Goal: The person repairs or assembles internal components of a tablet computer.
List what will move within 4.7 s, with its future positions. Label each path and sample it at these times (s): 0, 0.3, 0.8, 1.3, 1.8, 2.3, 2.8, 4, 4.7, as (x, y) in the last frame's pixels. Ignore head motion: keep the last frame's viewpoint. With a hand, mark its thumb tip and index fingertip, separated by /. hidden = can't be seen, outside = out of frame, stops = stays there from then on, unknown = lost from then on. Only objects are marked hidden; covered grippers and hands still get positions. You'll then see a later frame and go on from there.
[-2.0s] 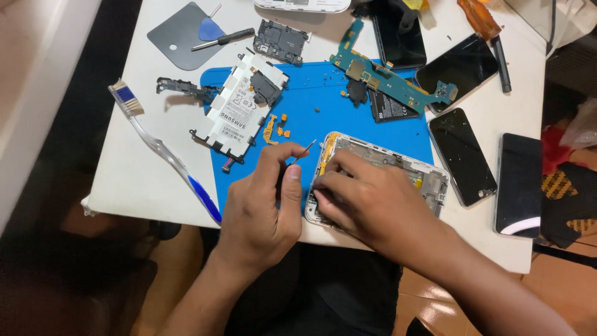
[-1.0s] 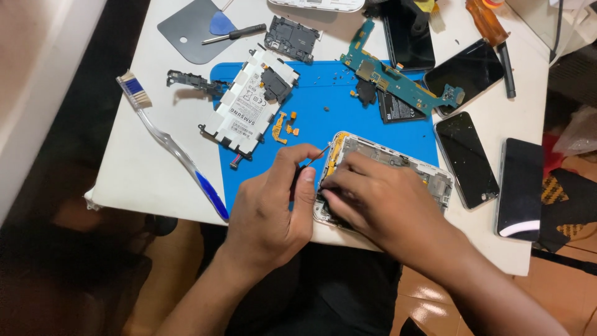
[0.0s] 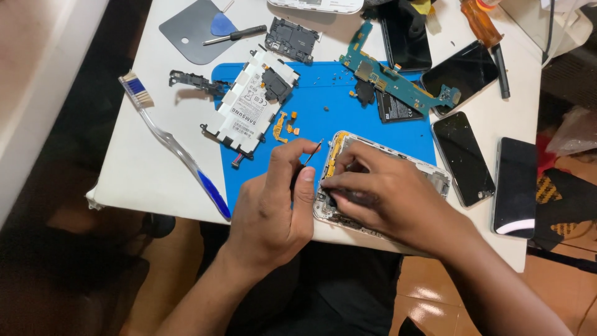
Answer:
small precision screwdriver with black handle: (308, 160) (309, 161) (309, 164) (310, 163) (309, 164) (310, 185) (307, 195) (317, 187) (335, 186)
left hand: (310, 170)/(308, 144) (311, 172)/(309, 146) (311, 173)/(311, 148) (313, 174)/(312, 146) (310, 172)/(310, 149) (319, 184)/(318, 175) (335, 193)/(335, 173) (331, 188)/(323, 179) (322, 190)/(316, 187)
right hand: (337, 205)/(327, 184) (335, 207)/(329, 185) (333, 203)/(335, 185) (328, 199)/(329, 185) (333, 199)/(334, 176) (340, 193)/(344, 183) (341, 183)/(343, 177) (350, 190)/(342, 181) (342, 191)/(340, 177)

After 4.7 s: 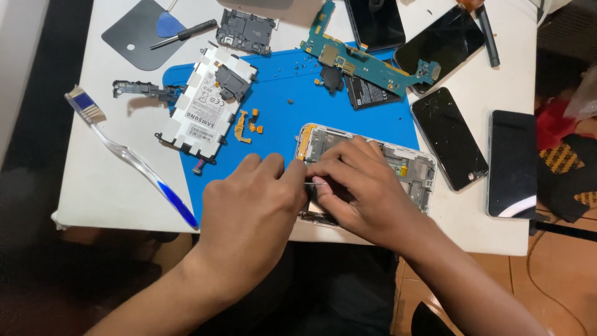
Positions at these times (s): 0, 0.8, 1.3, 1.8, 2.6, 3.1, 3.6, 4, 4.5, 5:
small precision screwdriver with black handle: (307, 184) (315, 194) (310, 184) (308, 185) (307, 181) (293, 183) (281, 189) (275, 192) stops
left hand: (293, 189)/(285, 187) (286, 194)/(287, 193) (280, 194)/(287, 180) (277, 194)/(286, 182) (278, 188)/(284, 179) (303, 191)/(283, 182) (310, 197)/(308, 190) (306, 196)/(308, 188) (308, 191)/(308, 183) (305, 191)/(310, 178)
right hand: (316, 187)/(312, 173) (317, 188)/(314, 171) (317, 188)/(316, 174) (316, 187)/(314, 173) (317, 185)/(313, 172) (317, 188)/(311, 174) (320, 197)/(325, 186) (320, 197)/(321, 186) (316, 194)/(321, 182) (319, 190)/(321, 179)

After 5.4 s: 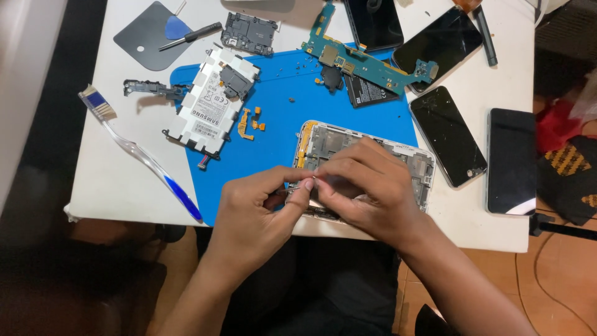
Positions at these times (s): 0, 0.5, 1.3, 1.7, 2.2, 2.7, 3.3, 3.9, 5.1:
small precision screwdriver with black handle: (282, 191) (280, 187) (290, 186) (287, 188) (272, 152) (270, 154) stops
left hand: (310, 185)/(310, 174) (311, 187)/(306, 181) (313, 190)/(309, 184) (315, 189)/(312, 181) (272, 174)/(280, 162) (271, 172)/(279, 160) (270, 173)/(278, 163) (272, 171)/(279, 162) (268, 176)/(279, 163)
right hand: (319, 187)/(322, 174) (321, 191)/(323, 180) (320, 197)/(323, 184) (318, 194)/(326, 182) (324, 186)/(329, 174) (305, 176)/(311, 164) (298, 176)/(307, 165) (297, 180)/(306, 167) (302, 179)/(302, 161)

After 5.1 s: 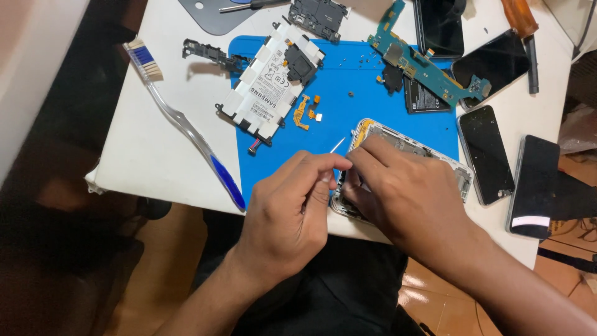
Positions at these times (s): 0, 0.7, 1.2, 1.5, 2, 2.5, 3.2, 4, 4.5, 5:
small precision screwdriver with black handle: (331, 152) (330, 152) (330, 152) (330, 152) (332, 152) (320, 179) (336, 183) stops
left hand: (326, 175)/(343, 163) (325, 175)/(342, 166) (326, 175)/(341, 166) (327, 175)/(341, 166) (327, 175)/(343, 163) (337, 179)/(328, 169) (340, 187)/(341, 178) stops
right hand: (349, 182)/(354, 164) (351, 182)/(358, 164) (356, 183)/(356, 159) (351, 184)/(355, 162) (356, 179)/(358, 162) (364, 189)/(365, 174) (364, 184)/(368, 169) stops

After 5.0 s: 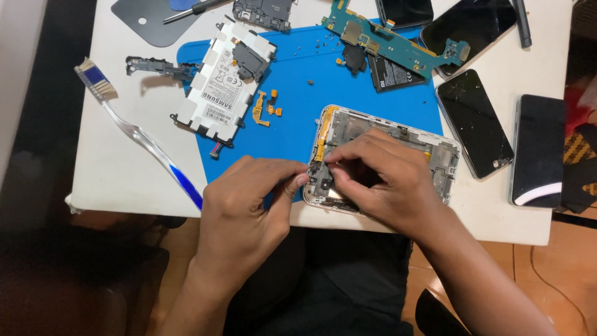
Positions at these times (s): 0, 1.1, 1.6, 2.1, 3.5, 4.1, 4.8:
small precision screwdriver with black handle: (298, 175) (298, 178) (285, 177) (273, 181) (284, 184) (286, 183) (286, 176)
left hand: (301, 180)/(302, 170) (301, 181)/(303, 169) (299, 180)/(297, 169) (295, 178)/(287, 182) (300, 182)/(291, 182) (301, 182)/(293, 183) (304, 176)/(296, 174)
right hand: (332, 170)/(331, 159) (332, 172)/(332, 159) (333, 173)/(331, 160) (333, 172)/(332, 162) (325, 188)/(322, 178) stops

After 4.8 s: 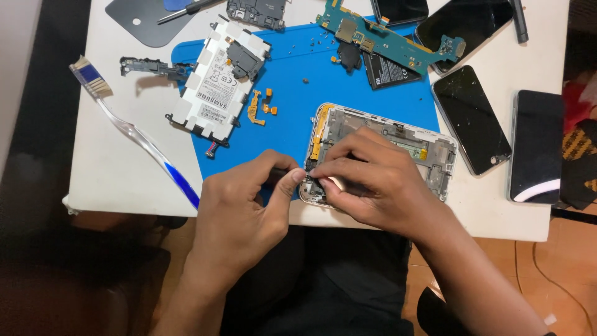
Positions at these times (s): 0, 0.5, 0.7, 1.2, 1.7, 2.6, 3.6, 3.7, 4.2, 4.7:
small precision screwdriver with black handle: (283, 173) (278, 171) (280, 170) (276, 171) (270, 169) (280, 166) (314, 185) (313, 185) (321, 184) (324, 164)
left hand: (300, 172)/(293, 171) (298, 169)/(291, 167) (298, 169)/(292, 165) (294, 167)/(288, 166) (292, 165)/(284, 162) (294, 167)/(288, 157) (332, 186)/(336, 166) (336, 184)/(337, 166) (340, 189)/(333, 177) (340, 199)/(338, 188)
right hand: (327, 184)/(317, 173) (342, 178)/(333, 163) (335, 182)/(335, 167) (325, 185)/(329, 172) (326, 182)/(329, 162) (320, 179)/(321, 158) (349, 169)/(355, 162) (348, 171)/(356, 164) (350, 186)/(351, 174) (345, 195)/(356, 183)

